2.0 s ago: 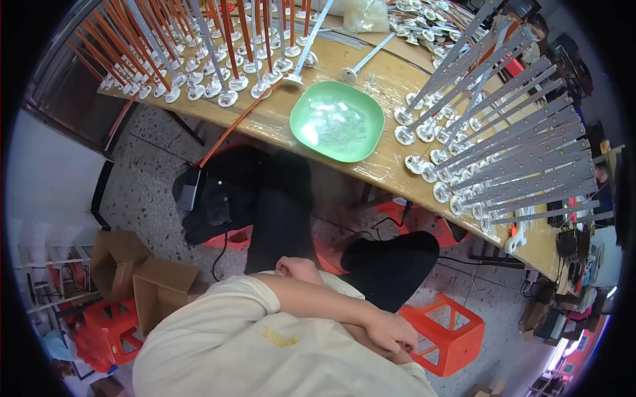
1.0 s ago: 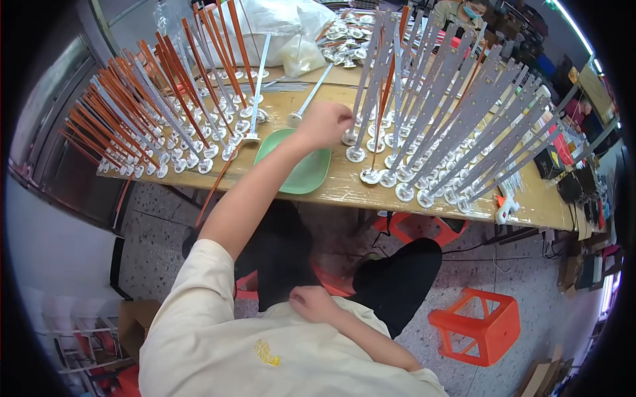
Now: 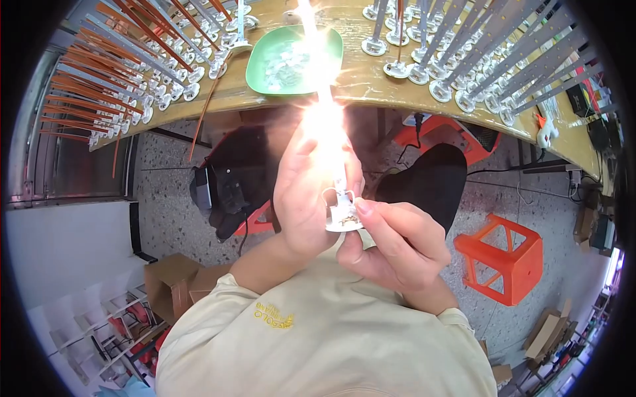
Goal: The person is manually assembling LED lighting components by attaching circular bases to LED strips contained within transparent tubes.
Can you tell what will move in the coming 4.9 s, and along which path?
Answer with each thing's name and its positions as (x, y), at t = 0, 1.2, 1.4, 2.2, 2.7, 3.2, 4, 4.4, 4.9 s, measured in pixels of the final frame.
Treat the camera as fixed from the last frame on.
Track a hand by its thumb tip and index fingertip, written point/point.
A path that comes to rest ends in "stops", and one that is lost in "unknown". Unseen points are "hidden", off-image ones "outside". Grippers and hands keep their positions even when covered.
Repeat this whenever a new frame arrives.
LED strip with round white base: (324, 107) outside outside (246, 7) outside outside outside outside outside
small clear plastic tab: hidden hidden hidden hidden hidden (393, 40) (380, 41) (384, 40) hidden
left hand: (312, 125)/(338, 136) (269, 34)/(288, 41) (255, 36)/(286, 28) (267, 117)/(280, 96) (304, 103)/(312, 74) (347, 25)/outside (363, 42)/(367, 2) (364, 35)/outside (386, 49)/(391, 7)
right hand: (354, 224)/(359, 202) (296, 100)/(300, 65) (284, 108)/(282, 76) (296, 80)/(305, 72) (326, 60)/(326, 58) (391, 57)/(405, 34) (379, 51)/(394, 33) (384, 47)/(392, 34) (396, 45)/(410, 37)

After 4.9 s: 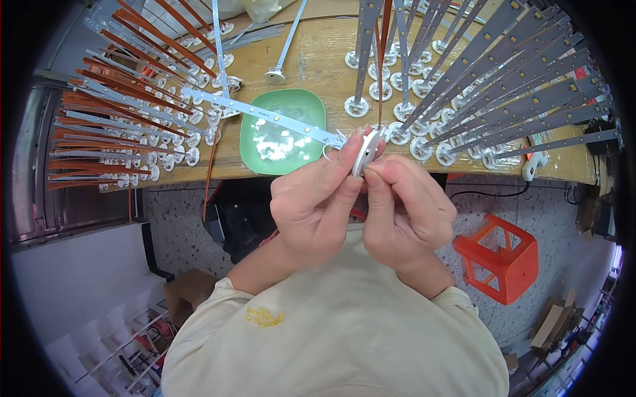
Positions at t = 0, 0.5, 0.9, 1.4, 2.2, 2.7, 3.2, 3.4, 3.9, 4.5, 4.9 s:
LED strip with round white base: (272, 117) (239, 54) (285, 28) (298, 34) stops
LED strip with round white base: (219, 53) (219, 53) (219, 53) (213, 32) (195, 11) (321, 69) (273, 83) (272, 88) (247, 102) (231, 108) (238, 100)
left hand: (354, 170)/(359, 127) (312, 135)/(306, 106) (316, 78)/(316, 73) (257, 85)/(253, 69) (243, 100)/(230, 73) (309, 200)/(327, 164) (294, 199)/(298, 163) (298, 198)/(301, 164) (261, 191)/(263, 161) (269, 206)/(240, 170) (294, 173)/(276, 140)
right hand: (363, 168)/(376, 161) (425, 206)/(407, 202) (429, 227)/(416, 227) (421, 240)/(417, 243) (343, 202)/(345, 189) (331, 198)/(324, 183) (317, 196)/(302, 181) (312, 195)/(302, 181) (299, 141)/(297, 132) (298, 138)/(292, 132) (336, 163)/(335, 149)

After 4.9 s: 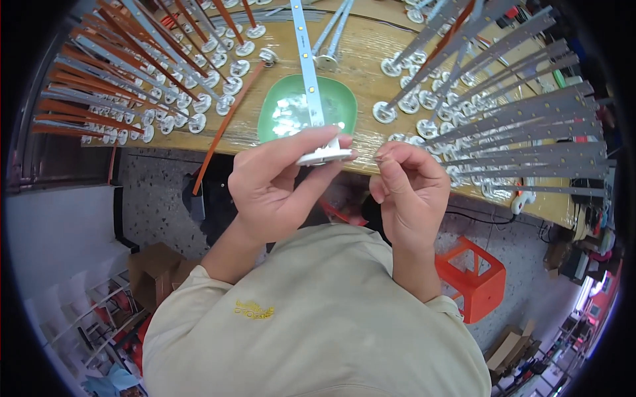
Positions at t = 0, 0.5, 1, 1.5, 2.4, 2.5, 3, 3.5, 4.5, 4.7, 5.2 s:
LED strip with round white base: (308, 71) (335, 74) (300, 62) (283, 58) (332, 66) (330, 66) (334, 62) (334, 74) (353, 14) (339, 5) (346, 15)
small clear plastic tab: (378, 159) (360, 151) (340, 116) (341, 120) (354, 131) (353, 135) (368, 144) (389, 146) hidden hidden hidden
left hand: (335, 164)/(333, 126) (347, 153)/(339, 109) (325, 133)/(320, 93) (325, 129)/(321, 89) (344, 133)/(334, 86) (342, 132)/(331, 86) (346, 137)/(340, 87) (365, 142)/(370, 103) (356, 85)/(365, 66) (346, 64)/(351, 50) (335, 81)/(342, 74)
right hand: (380, 164)/(381, 151) (369, 153)/(371, 141) (348, 124)/(346, 108) (344, 125)/(343, 117) (363, 135)/(360, 127) (356, 142)/(356, 133) (371, 150)/(372, 142) (393, 151)/(409, 150) (390, 225)/(387, 223) (388, 242)/(384, 244) (383, 232)/(382, 234)

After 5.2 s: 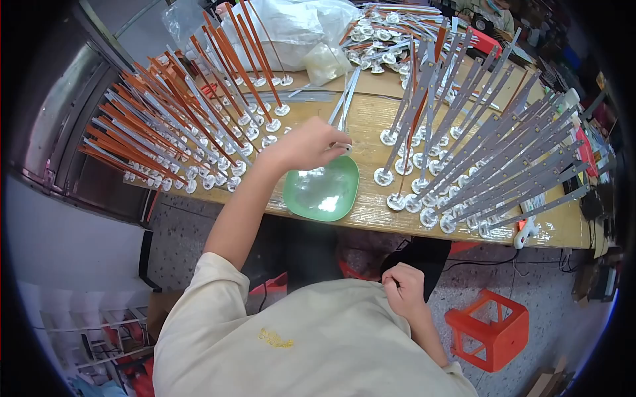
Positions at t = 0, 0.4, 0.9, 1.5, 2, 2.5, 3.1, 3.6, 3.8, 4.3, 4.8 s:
LED strip with round white base: (344, 99) (327, 148) (332, 148) (348, 96) (348, 88) (340, 96) stops
orange-backed LED strip with round white base: (225, 208) (225, 208) (225, 208) hidden hidden hidden (263, 178) (231, 198) (238, 230) (345, 140) (343, 160)
left hand: (341, 153)/(346, 147) (329, 225)/(335, 210) (315, 240)/(323, 228) (343, 137)/(350, 130) (343, 128)/(348, 121) (328, 128)/(337, 109) (287, 149)/(286, 147) (287, 177)/(291, 175) (313, 240)/(316, 235) (346, 278)/(347, 253) (341, 268)/(352, 247)
right hand: (388, 279)/(387, 281) (388, 280)/(386, 282) (365, 271)/(364, 273) (407, 271)/(404, 272) (401, 272)/(399, 274) (400, 273)/(397, 275) (391, 261)/(394, 269) (380, 258)/(386, 254) (343, 262)/(353, 230) (360, 255)/(361, 239) (349, 273)/(359, 253)

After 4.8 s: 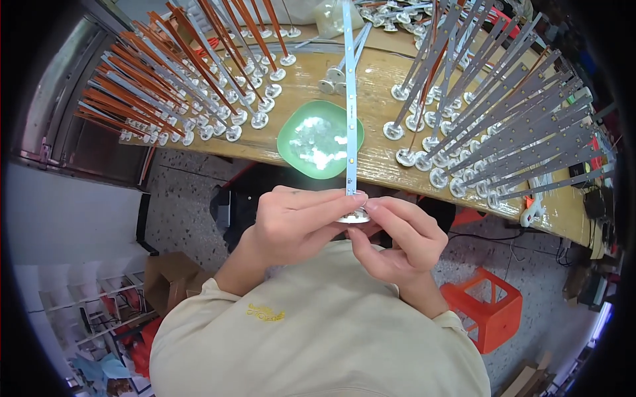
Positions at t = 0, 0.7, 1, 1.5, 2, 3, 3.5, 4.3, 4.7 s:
orange-backed LED strip with round white base: (352, 107) (339, 111) (346, 115) (328, 103) (303, 105) (318, 69) (336, 80) (337, 79) (347, 80)
small clear plastic tab: hidden hidden hidden hidden hidden (371, 142) (367, 140) (363, 163) (366, 168)
left hand: (346, 220)/(360, 195) (337, 202)/(356, 178) (338, 205)/(358, 182) (315, 198)/(328, 178) (298, 201)/(308, 183) (337, 153)/(342, 127) (352, 164)/(349, 123) (355, 169)/(334, 115) (354, 174)/(342, 121)
right hand: (355, 225)/(369, 202) (354, 204)/(365, 187) (355, 201)/(365, 189) (343, 192)/(348, 184) (322, 163)/(318, 157) (373, 146)/(375, 140) (367, 153)/(375, 145) (370, 165)/(370, 157) (372, 175)/(372, 166)

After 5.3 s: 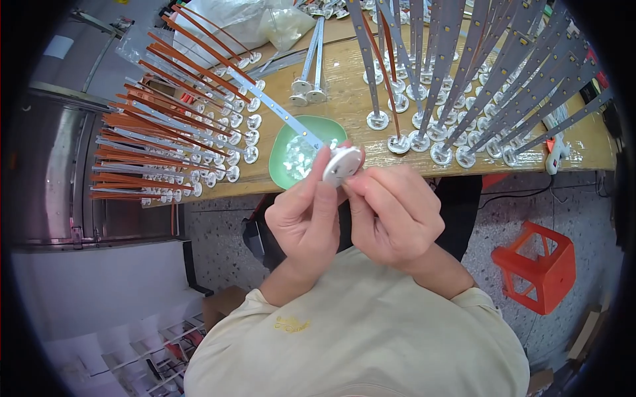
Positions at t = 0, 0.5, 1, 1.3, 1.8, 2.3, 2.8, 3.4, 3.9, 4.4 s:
orange-backed LED strip with round white base: (282, 114) (299, 74) (308, 38) (311, 45) (307, 54) stops
LED strip with round white base: (366, 57) (366, 57) (366, 57) (366, 57) (357, 44) (278, 61) (265, 105) (243, 137) (270, 136) (243, 158)
left hand: (323, 188)/(322, 143) (319, 149)/(317, 125) (314, 73)/(316, 69) (321, 85)/(322, 69) (374, 116)/(371, 107) (344, 135)/(347, 128) (324, 186)/(318, 146) (324, 194)/(340, 176) (330, 214)/(340, 194) (321, 231)/(315, 216)
right hand: (351, 183)/(357, 175) (408, 198)/(412, 188) (459, 215)/(459, 218) (454, 213)/(457, 215) (422, 212)/(426, 212) (374, 177)/(376, 154) (353, 198)/(345, 182) (345, 210)/(342, 188) (344, 213)/(346, 203) (351, 169)/(361, 175)

